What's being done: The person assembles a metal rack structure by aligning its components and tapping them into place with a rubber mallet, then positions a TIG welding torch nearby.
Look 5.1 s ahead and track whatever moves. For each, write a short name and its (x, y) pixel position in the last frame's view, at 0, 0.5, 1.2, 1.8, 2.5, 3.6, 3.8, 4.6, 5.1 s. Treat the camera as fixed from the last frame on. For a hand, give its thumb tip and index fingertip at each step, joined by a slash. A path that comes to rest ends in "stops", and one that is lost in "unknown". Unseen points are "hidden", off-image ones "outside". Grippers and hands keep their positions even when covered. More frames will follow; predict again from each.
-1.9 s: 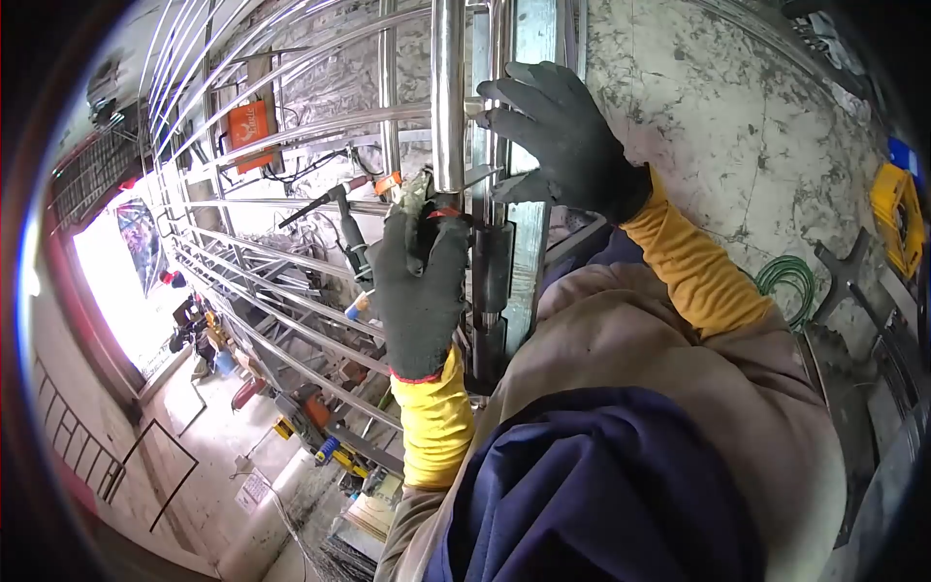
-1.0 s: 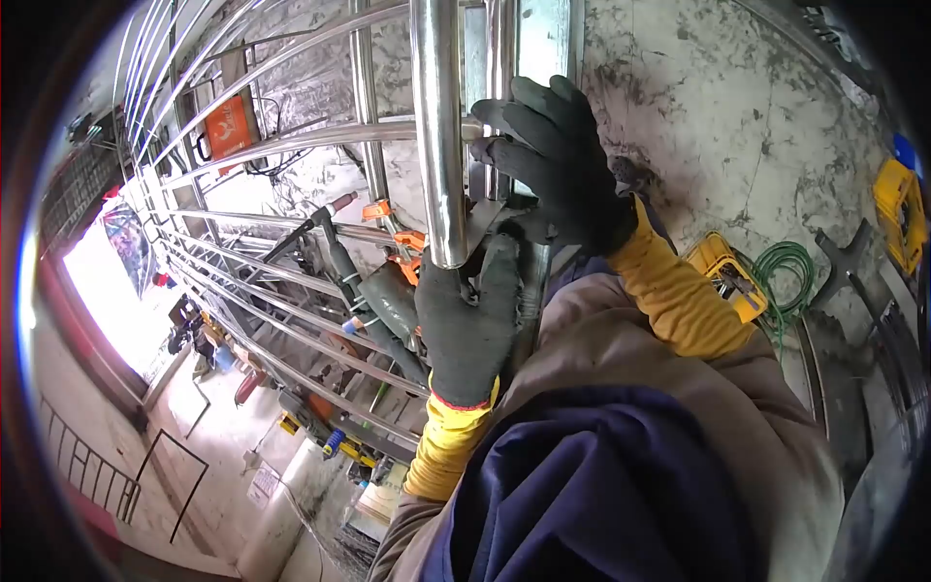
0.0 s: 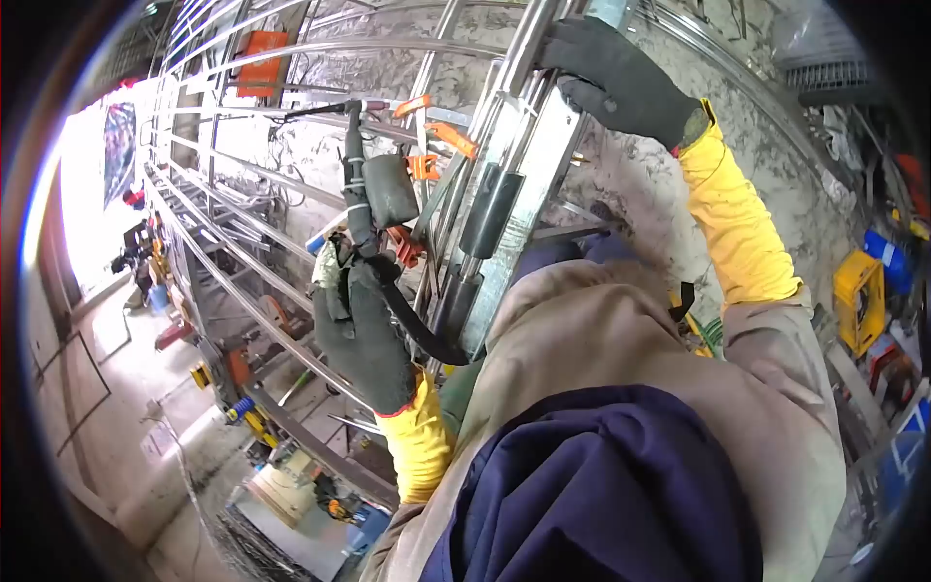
rubber mallet with blue-tipped wooden handle: (375, 201) (375, 201) (375, 201) (375, 201) (375, 201) (377, 201) (385, 179) (590, 138) (558, 247)
TIG welding torch with black sleeved hose: (355, 172) (355, 172) (355, 172) (355, 172) (355, 172) (356, 193) (354, 167) (371, 179) (377, 198)
left hand: (363, 276)/(350, 246) (336, 314)/(327, 296) (405, 336)/(388, 314) (486, 247)/(472, 233) (660, 225)/(656, 226) (326, 222)/(315, 220) (346, 196)/(326, 189) (385, 196)/(359, 188) (555, 251)/(530, 217)
right hand: (570, 83)/(539, 55) (533, 116)/(507, 90) (547, 99)/(515, 83) (544, 36)/(533, 36) (541, 35)/(529, 44) (400, 247)/(348, 182) (400, 234)/(357, 176) (741, 245)/(651, 60) (696, 268)/(630, 207)

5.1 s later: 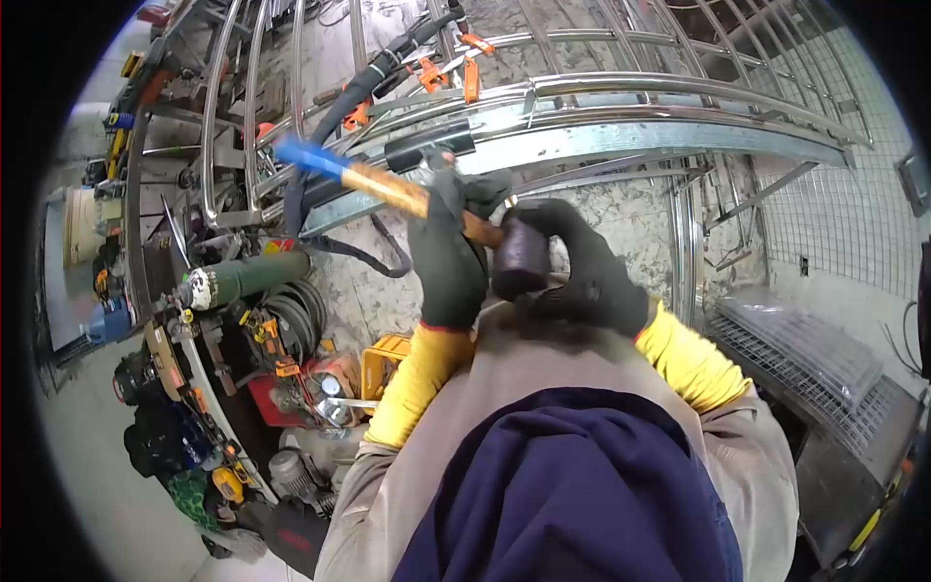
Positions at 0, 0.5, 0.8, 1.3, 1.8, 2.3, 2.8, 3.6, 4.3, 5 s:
rubber mallet with blue-tipped wooden handle: (444, 212) (516, 190) (510, 180) (514, 172) (512, 173) (500, 167) (477, 177) (494, 175) (369, 278) (537, 182)
left hand: (450, 187)/(457, 160) (545, 165)/(549, 175) (541, 160)/(548, 173) (544, 159)/(548, 167) (535, 160)/(545, 170) (527, 151)/(542, 169) (514, 174)/(513, 187) (530, 169)/(528, 168) (425, 250)/(420, 238) (534, 194)/(530, 163)
right hand: (527, 301)/(523, 219) (583, 97)/(594, 105) (585, 89)/(594, 96) (587, 87)/(589, 89) (586, 87)/(589, 93) (582, 90)/(586, 96) (583, 93)/(589, 104) (518, 129)/(527, 125) (497, 117)/(518, 110) (514, 120)/(515, 89)

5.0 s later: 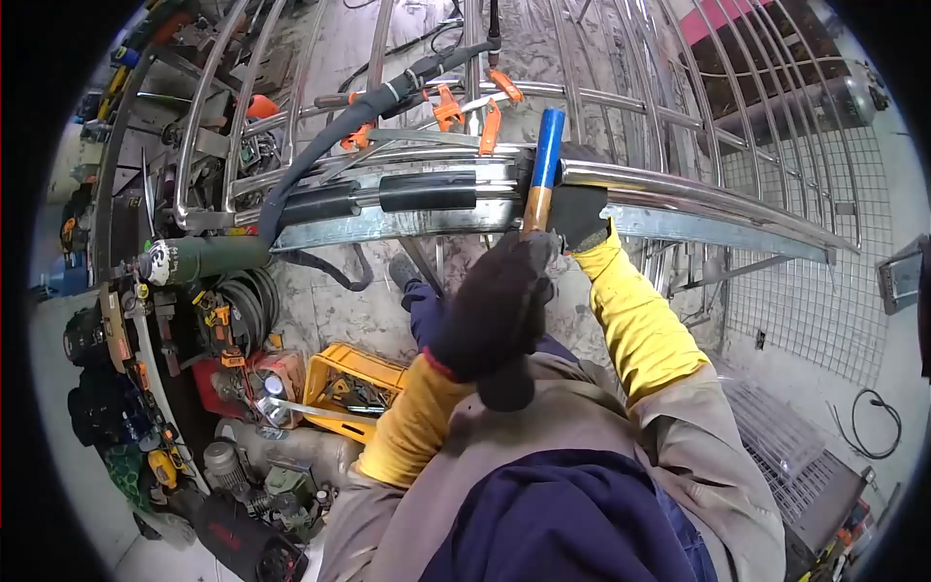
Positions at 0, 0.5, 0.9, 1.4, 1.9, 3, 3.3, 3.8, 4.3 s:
rubber mallet with blue-tipped wooden handle: (529, 250) (434, 369) (426, 382) (415, 291) (486, 217) (454, 248) (487, 249) (496, 235) (496, 233)
left hand: (531, 280)/(535, 247) (464, 348)/(464, 316) (424, 419)/(452, 394) (405, 297)/(451, 284) (466, 216)/(521, 232) (442, 256)/(481, 260) (475, 240)/(511, 257) (488, 221)/(522, 242) (487, 220)/(520, 244)
right hand: (524, 185)/(535, 151) (522, 163)/(531, 171) (532, 164)/(527, 144) (534, 162)/(529, 145) (509, 190)/(527, 181) (540, 197)/(534, 160) (580, 182)/(572, 137) (576, 173)/(569, 135) (574, 175)/(563, 144)

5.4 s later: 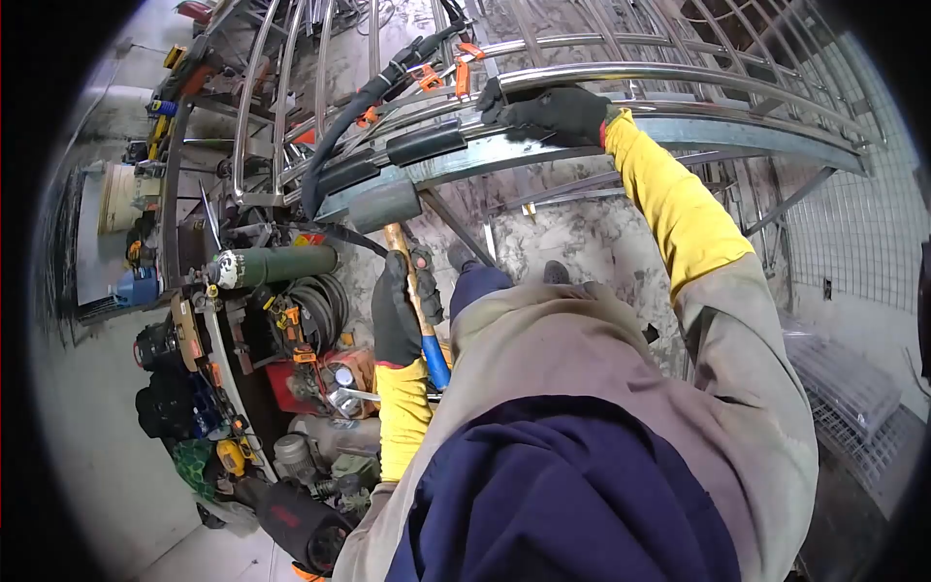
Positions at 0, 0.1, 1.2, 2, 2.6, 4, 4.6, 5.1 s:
rubber mallet with blue-tipped wooden handle: (404, 265) (407, 266) (398, 310) (516, 344) (515, 338) (268, 83) (264, 94) (268, 93)
left hand: (393, 253)/(423, 264) (397, 253)/(426, 264) (416, 316)/(418, 312) (514, 357)/(510, 357) (518, 350)/(511, 352) (265, 89)/(266, 75) (259, 100)/(261, 86) (262, 100)/(257, 95)
right hand: (508, 119)/(506, 115) (508, 129)/(505, 119) (614, 109)/(626, 110) (611, 97)/(618, 90) (613, 102)/(619, 99) (502, 141)/(529, 130) (511, 147)/(543, 138) (537, 91)/(550, 96)

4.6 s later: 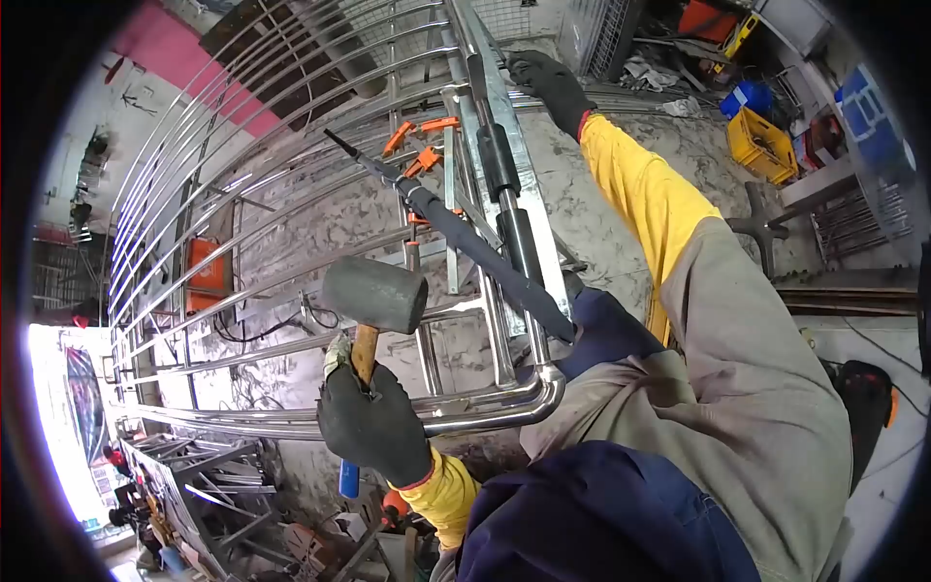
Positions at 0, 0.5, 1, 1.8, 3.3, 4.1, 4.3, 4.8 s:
rubber mallet with blue-tipped wooden handle: (362, 356) (363, 355) (367, 353) (266, 316) (417, 329) (430, 336) (442, 335) (437, 330)
left hand: (369, 368)/(347, 360) (369, 370)/(356, 379) (370, 371)/(356, 376) (287, 313)/(285, 330) (417, 334)/(405, 314) (444, 331)/(435, 318) (453, 332)/(439, 324) (444, 326)/(420, 323)
right hand: (520, 67)/(510, 57) (460, 75)/(459, 81) (456, 79)/(459, 82) (464, 83)/(457, 86) (464, 83)/(464, 90) (460, 80)/(460, 83) (461, 76)/(465, 76) (481, 80)/(462, 78)

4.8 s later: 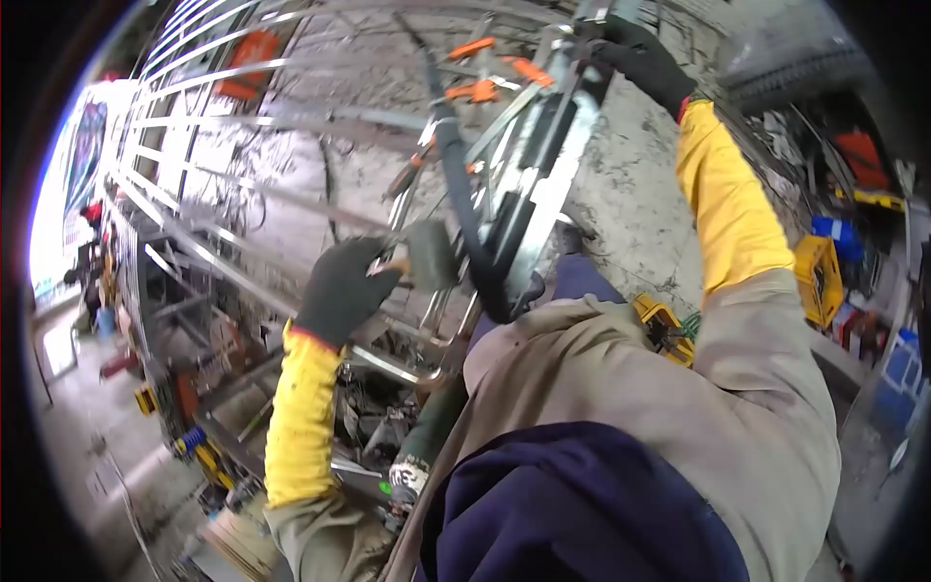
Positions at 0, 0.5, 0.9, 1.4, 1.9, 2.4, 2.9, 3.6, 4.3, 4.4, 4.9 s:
rubber mallet with blue-tipped wooden handle: (393, 266) (407, 252) (407, 252) (407, 252) (407, 252) (393, 266) (363, 267) (635, 108) (625, 103) (625, 102) (620, 113)
left hand: (397, 271)/(383, 252) (399, 138)/(388, 131) (517, 44)/(487, 35) (540, 59)/(512, 38) (375, 241)/(351, 239) (392, 268)/(382, 251) (358, 263)/(352, 253) (657, 83)/(658, 93) (647, 82)/(646, 93) (653, 80)/(652, 91) (647, 90)/(646, 99)
right hand: (595, 48)/(579, 31) (633, 163)/(635, 150) (624, 92)/(639, 66) (587, 46)/(591, 36) (576, 57)/(592, 35) (567, 66)/(579, 50) (591, 64)/(595, 35) (586, 29)/(587, 29) stops

